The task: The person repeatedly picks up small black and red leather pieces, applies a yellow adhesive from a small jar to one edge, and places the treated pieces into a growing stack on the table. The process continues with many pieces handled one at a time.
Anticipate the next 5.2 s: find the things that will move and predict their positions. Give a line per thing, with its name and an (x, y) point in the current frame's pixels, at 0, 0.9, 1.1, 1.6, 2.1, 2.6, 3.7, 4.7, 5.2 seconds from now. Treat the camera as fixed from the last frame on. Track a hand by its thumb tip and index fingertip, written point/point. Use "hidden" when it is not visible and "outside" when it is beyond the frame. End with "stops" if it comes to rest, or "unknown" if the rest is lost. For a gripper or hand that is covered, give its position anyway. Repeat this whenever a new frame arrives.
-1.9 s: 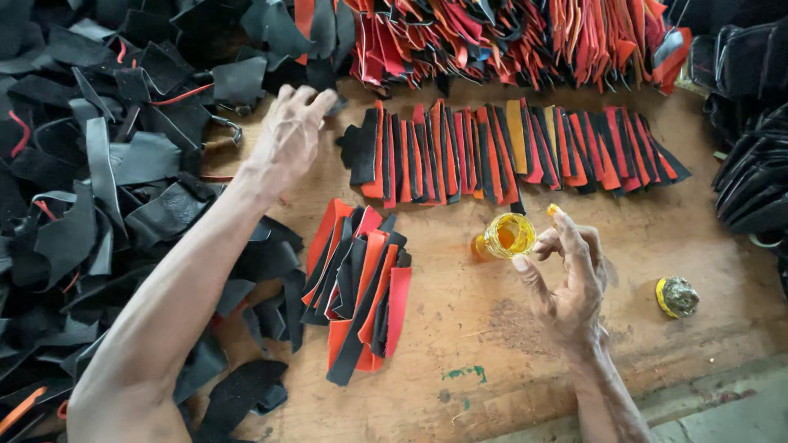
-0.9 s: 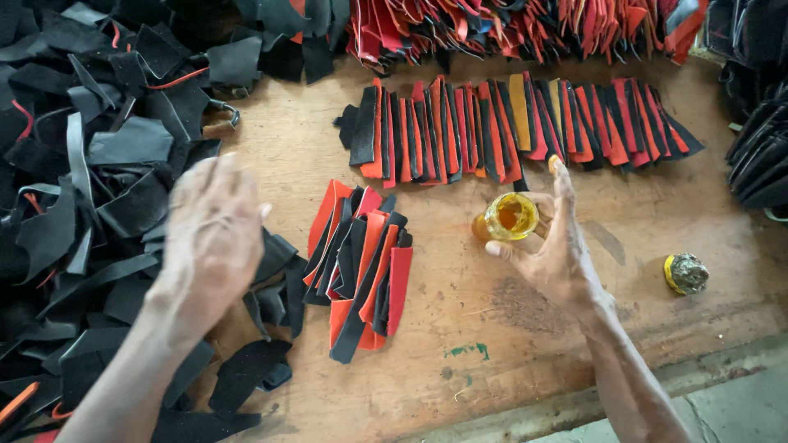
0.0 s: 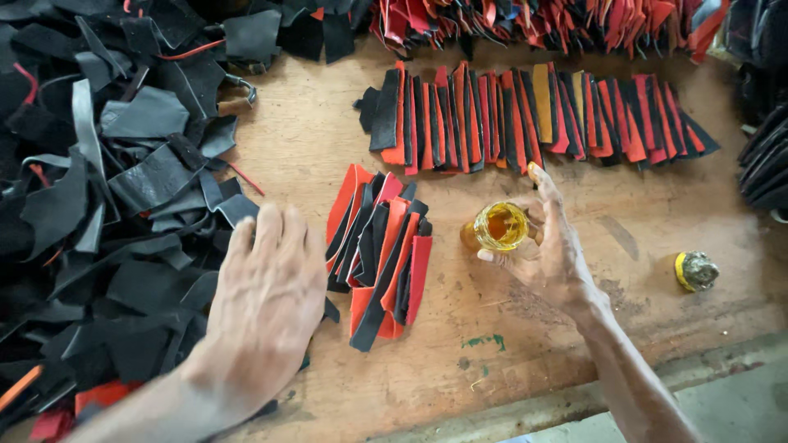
small jar of yellow adhesive: (497, 229) (495, 227) (489, 226) (481, 229) (466, 223) stops
small bunch of red and black leather strips: (377, 253) (377, 253) (377, 253) (382, 269) (349, 272) (358, 280) stops
wide crimson leather strip: (419, 278) (419, 278) (419, 278) (416, 275) (401, 276) (414, 268) (436, 278) (421, 234) (437, 251)
long black leather strip: (374, 303) (374, 303) (374, 303) (376, 323) (364, 341) (377, 333) stops
bunch of black leather scraps: (271, 308) (253, 275) (256, 271) (263, 259) stops
curved black leather scrap: (266, 349) (271, 330) hidden hidden hidden hidden hidden hidden hidden
left hand: (298, 275)/(309, 230) (268, 333)/(293, 292) (325, 315)/(337, 241) (412, 284)/(402, 217) (396, 282)/(394, 224) (401, 261)/(405, 229) (421, 264)/(426, 226) (408, 251)/(405, 181) (420, 267)/(423, 194)
right hand: (484, 255)/(540, 167) (480, 252)/(533, 161) (482, 252)/(525, 161) (470, 255)/(503, 164) (483, 276)/(477, 208) (471, 262)/(459, 228) (462, 321)/(452, 211) (443, 318)/(436, 268) (457, 261)/(438, 239)

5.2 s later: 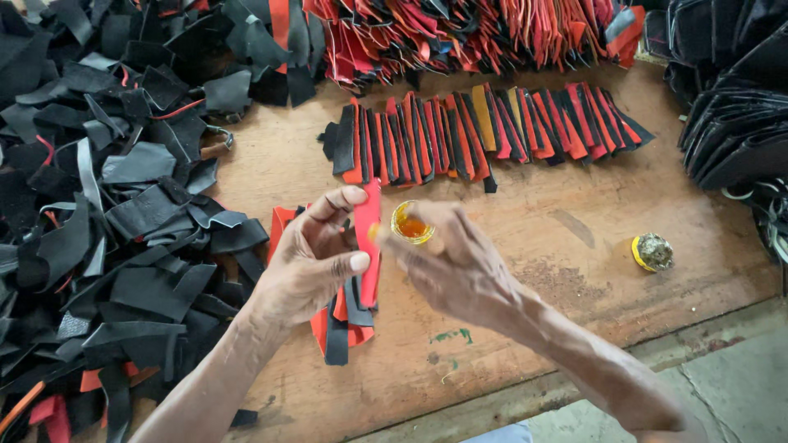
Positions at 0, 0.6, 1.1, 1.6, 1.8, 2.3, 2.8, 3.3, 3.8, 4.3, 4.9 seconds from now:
wide crimson leather strip: (368, 244) (320, 149) (332, 142) stops
black leather strip: hidden (358, 265) (358, 265) (358, 265) (365, 275) (350, 230) (372, 271) (372, 257) (365, 237) (366, 281) (324, 132)
left hand: (360, 262)/(362, 200) (301, 165)/(311, 158) (314, 157)/(328, 150) (352, 260)/(335, 238) (364, 265)/(359, 231) (343, 224)/(326, 204) (363, 266)/(368, 226) (361, 265)/(368, 208) (359, 251)/(361, 192) (362, 285)/(367, 222) (314, 156)/(322, 146)
right hand: (408, 261)/(378, 238) (438, 228)/(457, 167) (438, 227)/(453, 168) (439, 263)/(420, 227) (430, 260)/(411, 228) (450, 263)/(434, 228) (411, 316)/(408, 214) (405, 314)/(389, 234) (397, 320)/(371, 266) (418, 243)/(407, 185) (439, 248)/(453, 206)

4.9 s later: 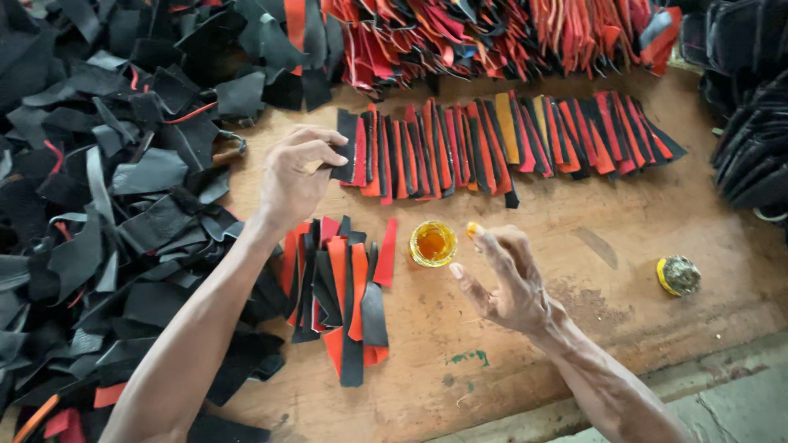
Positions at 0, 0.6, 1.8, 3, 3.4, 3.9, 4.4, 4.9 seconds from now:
narrow red leather strip: (387, 252) (387, 252) (387, 236) (360, 226) (369, 229) (392, 240) (376, 214) (344, 204)
left hand: (333, 168)/(342, 159) (335, 168)/(350, 163) (393, 254)/(382, 229) (361, 226)/(362, 192) (362, 233)/(365, 199) (380, 252)/(389, 209) (370, 232)/(371, 186) (344, 218)/(344, 186)
right hand: (458, 269)/(477, 230) (461, 259)/(480, 219) (431, 285)/(464, 198) (464, 285)/(447, 247) (453, 278)/(464, 214) (415, 290)/(403, 211) (407, 294)/(377, 257) (442, 226)/(448, 174)

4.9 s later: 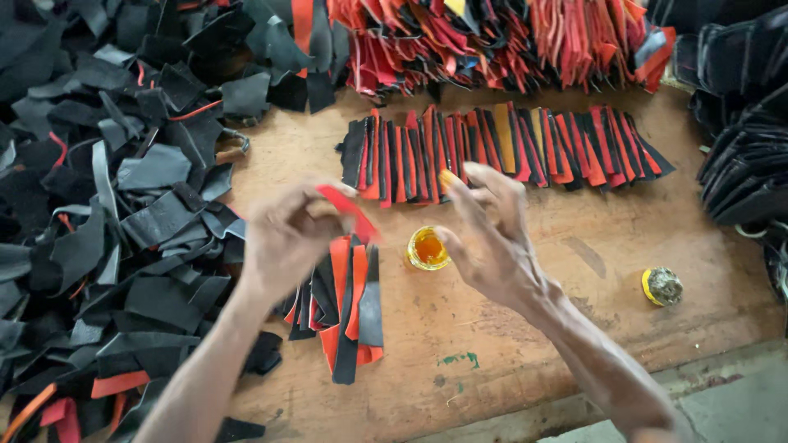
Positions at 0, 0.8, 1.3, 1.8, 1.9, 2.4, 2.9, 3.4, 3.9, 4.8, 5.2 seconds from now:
small jar of yellow adhesive: (428, 249) (428, 249) (423, 226) (417, 225) stops
narrow red leather strip: (348, 212) (346, 146) (349, 153) stops
tapered dark gray leather strip: (371, 304) (371, 304) (371, 304) (371, 304) (367, 316) (370, 257) (376, 264) (388, 268) (364, 227) (373, 269) (339, 210)
left hand: (345, 224)/(347, 191) (336, 165)/(347, 155) (332, 171)/(353, 162) (379, 293)/(372, 254) (372, 288)/(378, 251) (362, 249)/(362, 231) (364, 246)/(371, 213) (372, 254)/(382, 208) (359, 220)/(362, 166) (372, 260)/(385, 205) (331, 202)/(318, 136)
right hand: (441, 233)/(450, 183) (456, 251)/(484, 176) (412, 257)/(440, 166) (445, 275)/(428, 230) (439, 268)/(421, 230) (450, 263)/(431, 222) (443, 288)/(448, 210) (409, 303)/(398, 205) (400, 310)/(385, 271) (431, 204)/(412, 160) (416, 327)/(374, 326)

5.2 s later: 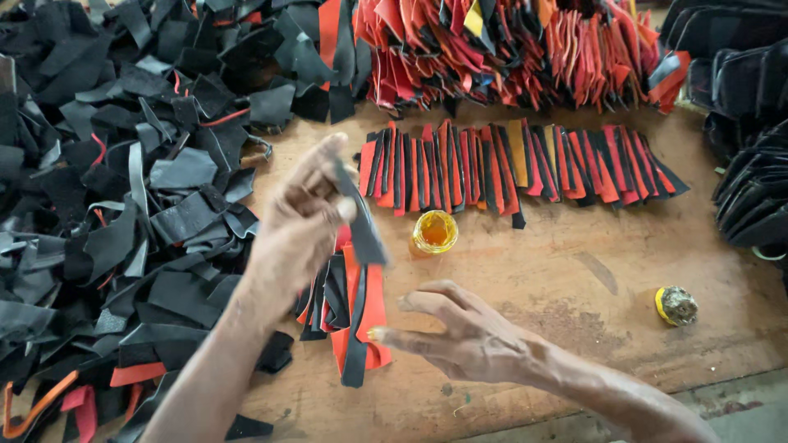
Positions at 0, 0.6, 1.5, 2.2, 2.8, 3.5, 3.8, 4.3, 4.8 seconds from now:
tapered dark gray leather strip: (359, 215) (356, 141) (356, 152) stops
orange-red leather strip: (374, 310) (374, 310) (366, 291) (376, 267) (390, 262) (364, 230) (359, 229) (372, 247) (382, 258)
left hand: (349, 210)/(340, 146) (347, 159)/(358, 151) (365, 285)/(374, 260) (378, 259)/(369, 238) (381, 255)/(389, 219) (366, 240)/(362, 168) (361, 237)/(355, 166) (370, 251)/(374, 179) (376, 268)/(384, 194)
right hand: (426, 337)/(385, 333) (442, 310)/(423, 283) (455, 272)/(440, 230) (470, 279)/(453, 244) (423, 311)/(417, 211) (406, 340)/(383, 307) (408, 323)/(378, 296) (411, 292)/(388, 274) (416, 272)/(392, 236)

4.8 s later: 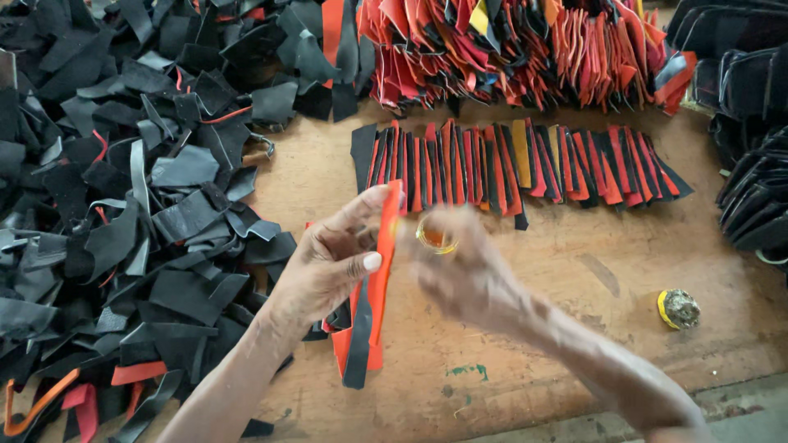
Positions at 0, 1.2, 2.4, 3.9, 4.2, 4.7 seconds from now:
orange-red leather strip: (385, 256) (359, 152) stops
long black leather strip: (359, 332) (359, 332) (370, 247) (383, 241) (366, 222) (359, 199)
left hand: (379, 265)/(387, 190) (339, 171)/(350, 168) (359, 231)/(364, 199) (370, 257)/(372, 187) (363, 250)/(358, 162) (357, 228)/(352, 165)
right hand: (418, 269)/(394, 233) (449, 289)/(439, 263) (479, 275)/(471, 246) (403, 298)/(393, 219) (405, 306)/(391, 269) (455, 296)/(433, 253)

